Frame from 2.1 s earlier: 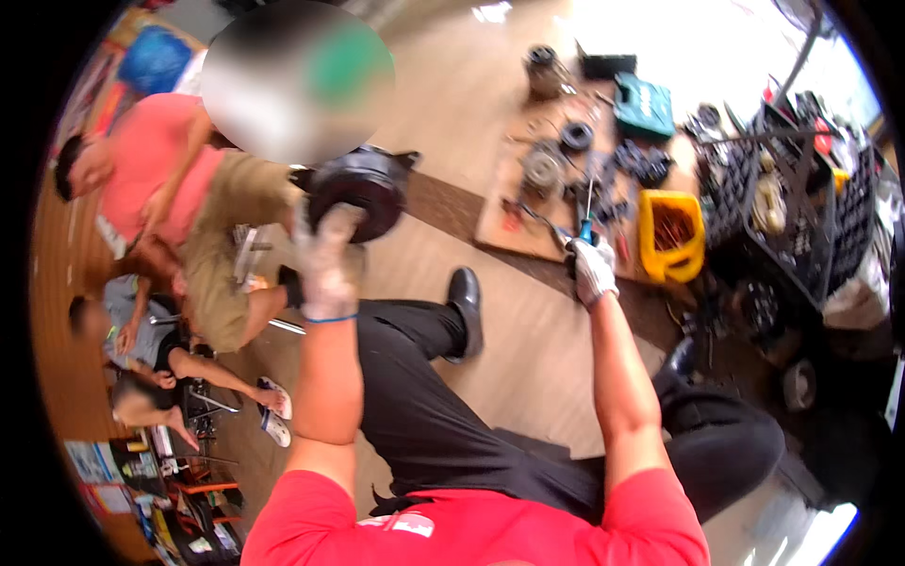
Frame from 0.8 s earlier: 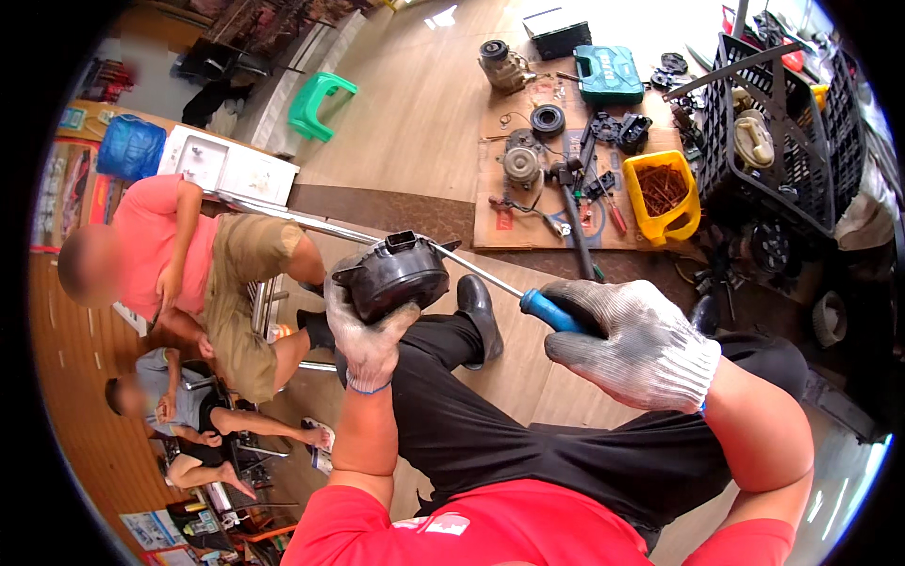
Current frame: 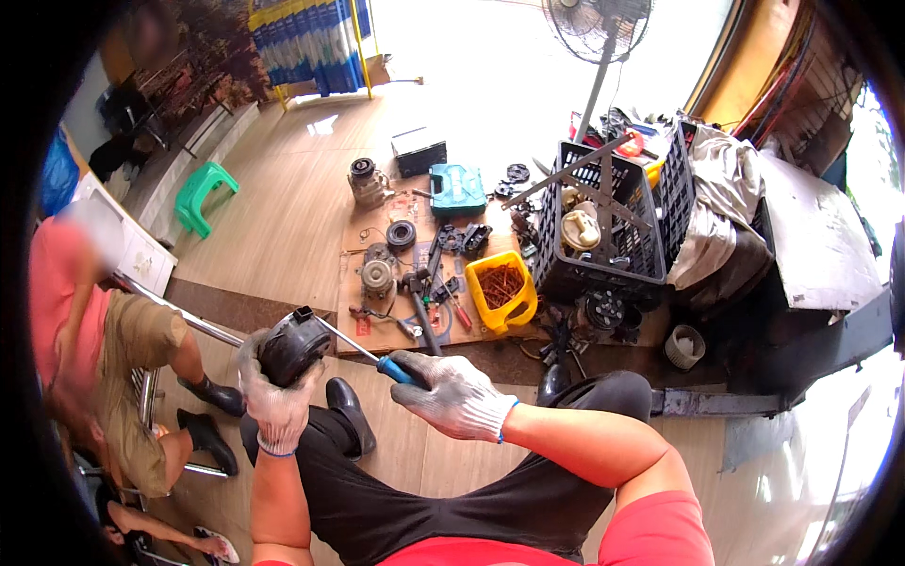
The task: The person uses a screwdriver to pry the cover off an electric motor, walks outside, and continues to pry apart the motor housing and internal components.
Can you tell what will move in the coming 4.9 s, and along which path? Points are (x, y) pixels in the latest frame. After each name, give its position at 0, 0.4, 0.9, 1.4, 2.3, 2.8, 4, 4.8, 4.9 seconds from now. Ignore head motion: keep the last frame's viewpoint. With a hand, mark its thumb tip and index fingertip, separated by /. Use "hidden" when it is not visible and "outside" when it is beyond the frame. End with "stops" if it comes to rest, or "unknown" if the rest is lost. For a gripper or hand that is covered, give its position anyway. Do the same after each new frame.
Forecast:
round black electric motor: (294, 347) (318, 344) (276, 342) (284, 349) (289, 345) (284, 335) (284, 337) (312, 359) (313, 359)
blue-handled screwdriver: (379, 362) (370, 323) (383, 353) (387, 352) (370, 356) (362, 356) (376, 355) (393, 365) (393, 365)
left hand: (314, 364)/(268, 333) (343, 360)/(293, 330) (284, 366)/(243, 327) (308, 371)/(257, 333) (307, 355)/(266, 330) (308, 345)/(260, 321) (303, 352)/(259, 320) (333, 379)/(292, 339) (335, 379)/(293, 340)
right hand: (394, 387)/(395, 369) (373, 365)/(381, 342) (417, 393)/(401, 348) (421, 387)/(412, 350) (391, 385)/(388, 354) (373, 383)/(379, 354) (397, 388)/(400, 356) (428, 390)/(410, 349) (430, 388)/(411, 349)

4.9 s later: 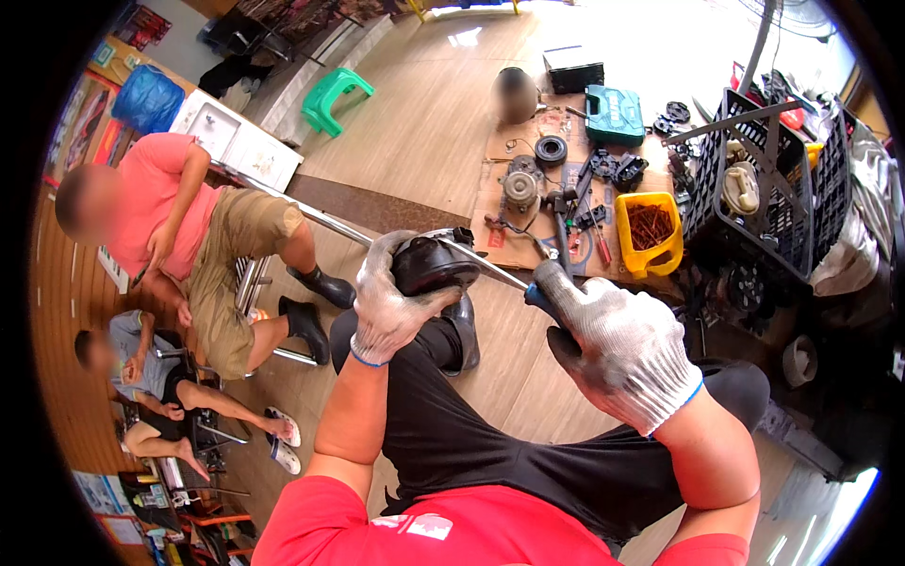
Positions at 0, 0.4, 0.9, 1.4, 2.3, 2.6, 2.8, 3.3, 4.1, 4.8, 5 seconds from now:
round black electric motor: (434, 265) (442, 265) (440, 265) (429, 260) (421, 258) (424, 256) (426, 255) (441, 237) (457, 237) (520, 268) (511, 286)
blue-handled screwdriver: (529, 290) (532, 288) (533, 291) (503, 289) (502, 283) (499, 284) (498, 283) (466, 289) (529, 244) (546, 200) (519, 214)
left hand: (456, 291)/(416, 241) (463, 292)/(421, 243) (467, 291)/(422, 243) (453, 280)/(408, 243) (440, 280)/(402, 240) (444, 278)/(403, 238) (447, 277)/(408, 239) (456, 247)/(420, 224) (441, 231)/(443, 213) (461, 244)/(511, 241) (505, 292)/(516, 259)
right hand: (564, 328)/(554, 276) (576, 317)/(559, 270) (580, 324)/(563, 274) (534, 322)/(527, 271) (537, 308)/(524, 264) (529, 322)/(519, 270) (526, 324)/(520, 272) (473, 324)/(486, 306) (512, 279)/(521, 269) (540, 242)/(543, 242) (516, 273)/(534, 259)

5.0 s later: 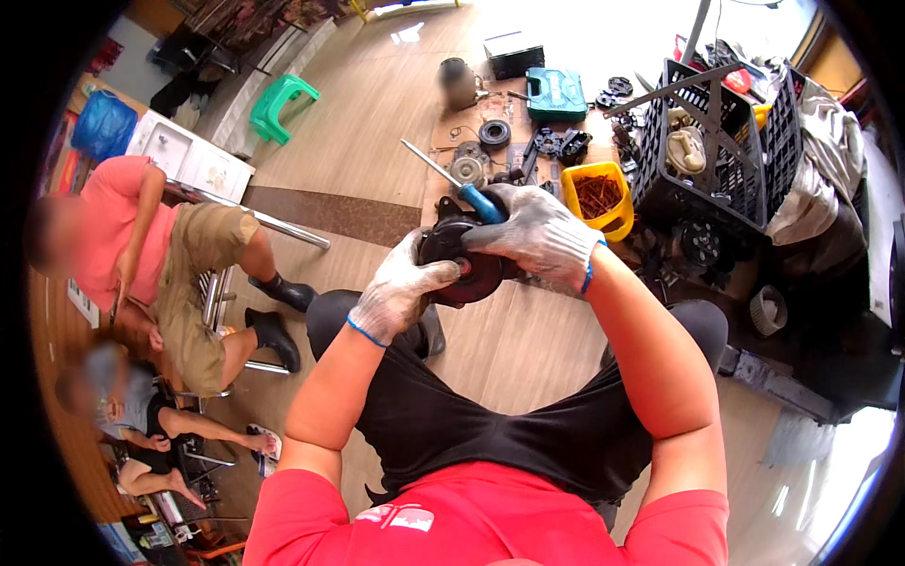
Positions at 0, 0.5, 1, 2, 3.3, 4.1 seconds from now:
round black electric motor: (462, 258) (345, 228) (367, 233) (374, 235) (368, 226) (343, 204)
blue-handled screwdriver: (462, 187) (483, 231) (473, 238) (454, 244) (446, 243) (438, 246)
left hand: (457, 263)/(467, 232) (342, 256)/(328, 216) (375, 261)/(344, 216) (388, 249)/(355, 222) (380, 238)/(347, 210) (295, 208)/(331, 193)
right hand: (466, 243)/(482, 229) (519, 271)/(512, 223) (506, 281)/(496, 238) (469, 279)/(476, 249) (459, 270)/(465, 249) (449, 269)/(447, 263)

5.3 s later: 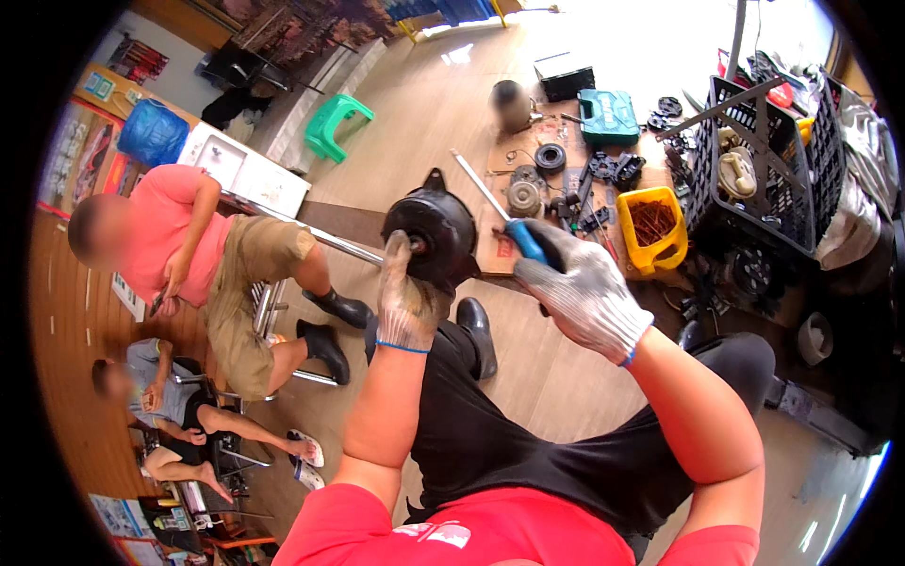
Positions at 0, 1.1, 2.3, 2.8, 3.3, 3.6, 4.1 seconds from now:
round black electric motor: (430, 233) (383, 235) (401, 218) (402, 222) (407, 261) (424, 257) (420, 236)
blue-handled screwdriver: (509, 222) (495, 276) (480, 275) (491, 273) (527, 306) (543, 296) (553, 223)
left hand: (386, 233)/(414, 219) (381, 255)/(360, 221) (372, 215)/(388, 202) (390, 224)/(376, 214) (400, 272)/(382, 238) (415, 260)/(406, 235) (392, 225)/(404, 214)
right hand: (522, 266)/(523, 246) (519, 321)/(521, 291) (488, 318)/(496, 292) (495, 310)/(506, 292) (546, 336)/(549, 309) (556, 327)/(555, 285) (544, 257)/(554, 238)

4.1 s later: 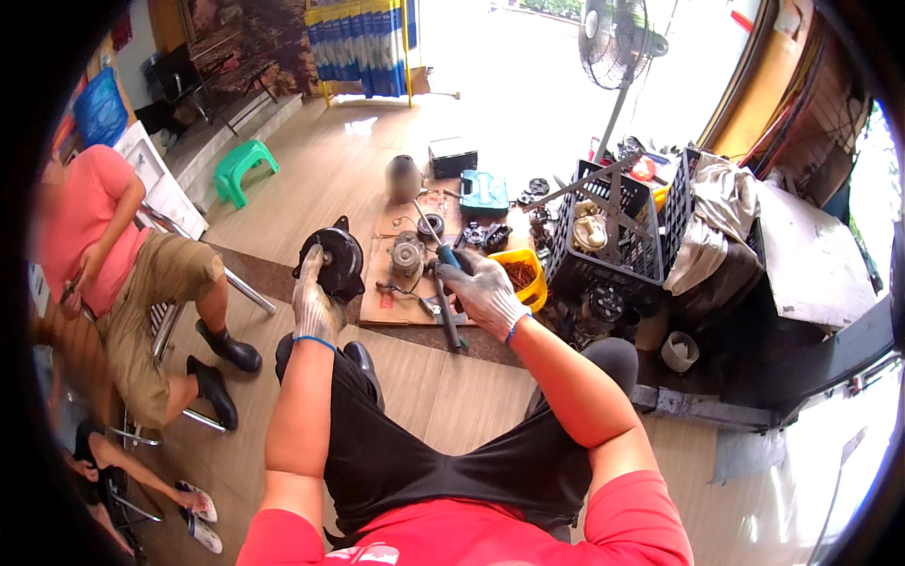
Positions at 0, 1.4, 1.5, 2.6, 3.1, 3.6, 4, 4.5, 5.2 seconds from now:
round black electric motor: (332, 260) (259, 282) (214, 245) (264, 103) (424, 23) (497, 20) (498, 22) (510, 17) (497, 33)
blue-handled screwdriver: (441, 248) (611, 295) (691, 318) (480, 119) hidden hidden hidden hidden (534, 39)
left hand: (313, 246)/(321, 241) (254, 266)/(261, 277) (211, 233)/(213, 242) (269, 93)/(263, 104) (426, 18)/(414, 25) (500, 15)/(488, 23) (508, 22)/(498, 25) (514, 14)/(500, 17) (501, 32)/(497, 36)
right hand: (435, 269)/(439, 262) (604, 305)/(615, 323) (684, 346)/(697, 366) (453, 118)/(461, 132) (480, 102)/(484, 116) (566, 57)/(564, 64) (588, 52)/(585, 54) (601, 53)/(602, 55) (535, 37)/(537, 41)

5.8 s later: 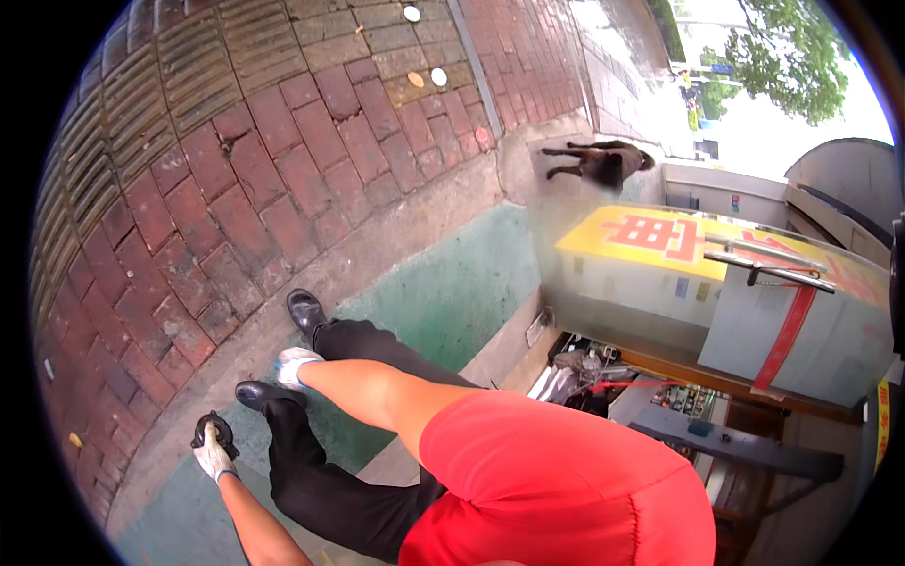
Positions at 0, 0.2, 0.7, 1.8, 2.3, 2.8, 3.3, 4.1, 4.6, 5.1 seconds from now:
round black electric motor: (213, 434) (206, 418) (164, 381) (161, 402) (168, 419) (164, 429) (169, 424) (165, 442) stops
blue-handled screwdriver: (236, 365) (211, 353) (168, 329) (148, 388) (160, 404) (178, 403) (174, 390) (176, 411) (174, 410) (177, 422)
left hand: (208, 424)/(209, 429) (200, 398)/(203, 401) (154, 387)/(155, 383) (157, 422)/(152, 396) (171, 420)/(157, 417) (171, 412)/(157, 439) (177, 407)/(160, 436) (166, 420)/(160, 458) (168, 419)/(160, 459) (166, 426)/(160, 459)
right hand: (290, 383)/(292, 381) (249, 363)/(248, 359) (177, 333)/(175, 321) (165, 401)/(154, 390) (177, 407)/(161, 399) (193, 402)/(181, 393) (184, 387)/(173, 379) (193, 400)/(168, 404) (190, 395)/(167, 406) (192, 412)/(171, 418)

